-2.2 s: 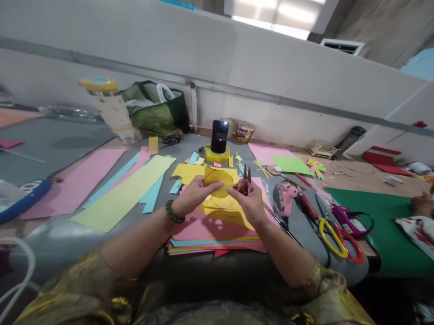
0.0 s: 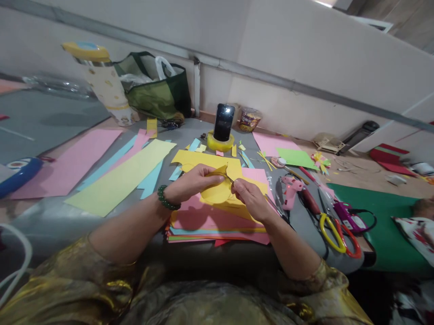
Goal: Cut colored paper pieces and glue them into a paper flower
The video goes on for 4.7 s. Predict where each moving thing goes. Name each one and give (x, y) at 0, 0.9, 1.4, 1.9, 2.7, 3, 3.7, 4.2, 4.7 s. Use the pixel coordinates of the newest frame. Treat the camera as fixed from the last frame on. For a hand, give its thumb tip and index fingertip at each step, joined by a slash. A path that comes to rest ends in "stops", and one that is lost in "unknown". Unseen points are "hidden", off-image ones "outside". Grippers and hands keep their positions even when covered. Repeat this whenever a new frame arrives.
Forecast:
small thread snips: (231, 181) (227, 186) (228, 182) (227, 184) (230, 182) (229, 183) (243, 181) (229, 177) (224, 219)
yellow paper circle: (216, 189) (213, 196) (213, 194) (212, 196) (213, 193) (213, 193) (198, 160) (189, 143) (192, 145)
left hand: (230, 181)/(225, 187) (229, 196)/(226, 198) (228, 186)/(216, 195) (227, 191)/(221, 196) (229, 184)/(224, 191) (229, 186)/(223, 193) (205, 149)/(205, 151) (191, 141)/(183, 141) (194, 141)/(186, 141)
right hand: (233, 179)/(234, 195) (227, 188)/(233, 199) (231, 187)/(236, 196) (229, 188)/(230, 196) (232, 185)/(233, 195) (231, 185)/(234, 196) (230, 178)/(238, 185) (229, 191)/(227, 186) (223, 225)/(219, 230)

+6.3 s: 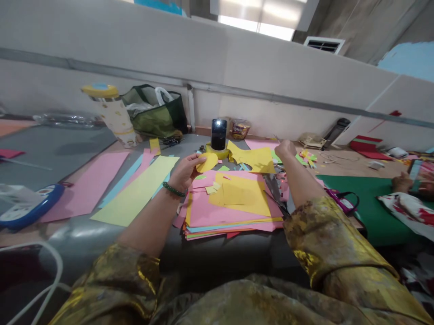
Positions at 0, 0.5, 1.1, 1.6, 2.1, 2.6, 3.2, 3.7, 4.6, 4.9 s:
small thread snips: (259, 156) (259, 177) (268, 196) (246, 197) (215, 203) (237, 201) stops
yellow paper circle: (207, 162) (224, 186) (239, 198) stops
pink hot glue gun: (283, 185) (283, 185) (283, 185) (283, 185) (283, 185) (283, 185) (285, 184) (317, 169) (309, 169) (313, 170)
short pink paper strip: (202, 183) (202, 183) (202, 183) (202, 183) (216, 182) (235, 181) (242, 193) (242, 195) (237, 192) (237, 192)
thin silver metal ruler: hidden (290, 217) (290, 217) (290, 217) (290, 217) (290, 217) (290, 217) (290, 217) (299, 218) (303, 218)
left hand: (210, 160)/(205, 158) (227, 180)/(221, 181) (229, 193)/(227, 191) (206, 184)/(204, 181) unknown
right hand: (272, 143)/(275, 143) (251, 179)/(257, 187) (268, 203)/(263, 194) (249, 202)/(247, 202) (218, 207)/(216, 204) (246, 179)/(244, 172) (286, 186)/(289, 194) (303, 173)/(306, 181) (300, 173)/(300, 175) (306, 172)/(306, 177)

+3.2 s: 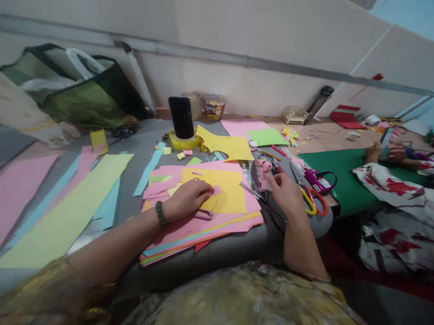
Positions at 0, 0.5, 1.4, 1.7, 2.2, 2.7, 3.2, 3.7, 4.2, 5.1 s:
pink hot glue gun: (264, 173) (298, 154) (289, 152) (293, 154) (337, 154) (289, 171) (241, 189) (237, 186) (254, 177) (268, 176)
thin silver metal ruler: (263, 202) (263, 202) (278, 205) (282, 206) (259, 181) (261, 178) stops
left hand: (211, 193)/(212, 198) (209, 192)/(214, 198) (281, 241)/(276, 237) (283, 239)/(284, 238) (256, 164)/(254, 168) (213, 167)/(223, 170) (211, 205)/(214, 200) (213, 209)/(213, 200) (212, 199)/(213, 201) (206, 192)/(207, 191)
right hand: (265, 175)/(268, 182) (282, 160)/(285, 168) (280, 157)/(280, 159) (286, 157)/(286, 161) (319, 157)/(315, 165) unknown

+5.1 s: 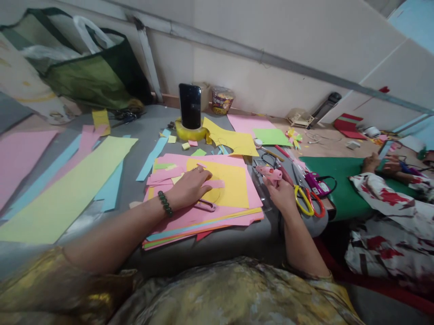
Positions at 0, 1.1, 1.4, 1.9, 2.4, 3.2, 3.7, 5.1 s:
short pink paper strip: (216, 184) (210, 176) (187, 142) (203, 155) (209, 175) (214, 180) (215, 181) (173, 150)
left hand: (209, 184)/(210, 183) (207, 177)/(197, 177) (193, 154)/(180, 155) (205, 165)/(192, 168) (213, 175)/(200, 183) (213, 184)/(213, 189) (214, 184)/(216, 190) (175, 151)/(169, 150)
right hand: (263, 179)/(265, 185) (230, 201)/(224, 202) (229, 203)/(226, 204) (232, 189)/(216, 185) (213, 186)/(208, 192) (212, 176)/(221, 178) (213, 176)/(224, 174) (217, 176)/(215, 175)

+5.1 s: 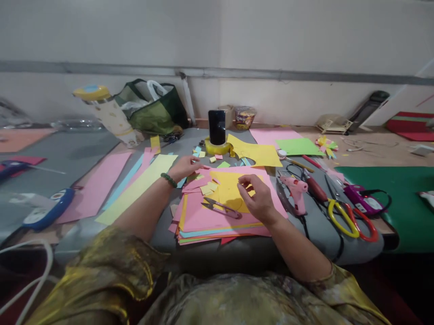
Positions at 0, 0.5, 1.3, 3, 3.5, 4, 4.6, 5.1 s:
pink hot glue gun: (295, 190) (295, 190) (295, 190) hidden hidden (279, 203) (285, 206) (286, 218)
short pink paper strip: (195, 184) (197, 182) (222, 185) (242, 203) (241, 202) (242, 201) (239, 195) (231, 183)
left hand: (204, 164)/(199, 163) (200, 186)/(191, 185) (228, 182)/(213, 190) (237, 203)/(237, 212) (237, 203)/(236, 213) (238, 200)/(243, 204) (243, 199)/(240, 200) (233, 183)/(228, 187)

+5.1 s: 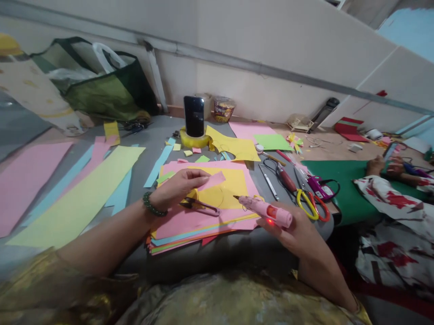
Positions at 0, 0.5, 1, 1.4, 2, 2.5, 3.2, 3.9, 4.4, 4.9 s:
pink hot glue gun: (267, 212) (270, 196) (272, 182) stops
short pink paper strip: (213, 181) (206, 172) (212, 179) (210, 181) (215, 184) (215, 183) (217, 187) (216, 187) (193, 164) (186, 157)
left hand: (214, 180)/(208, 184) (211, 176)/(200, 176) (217, 181)/(202, 183) (215, 182)/(204, 184) (218, 186)/(212, 190) (216, 187)/(213, 191) (220, 192)/(215, 193) (221, 193)/(215, 189) (201, 169)/(194, 170) (193, 157)/(186, 157)

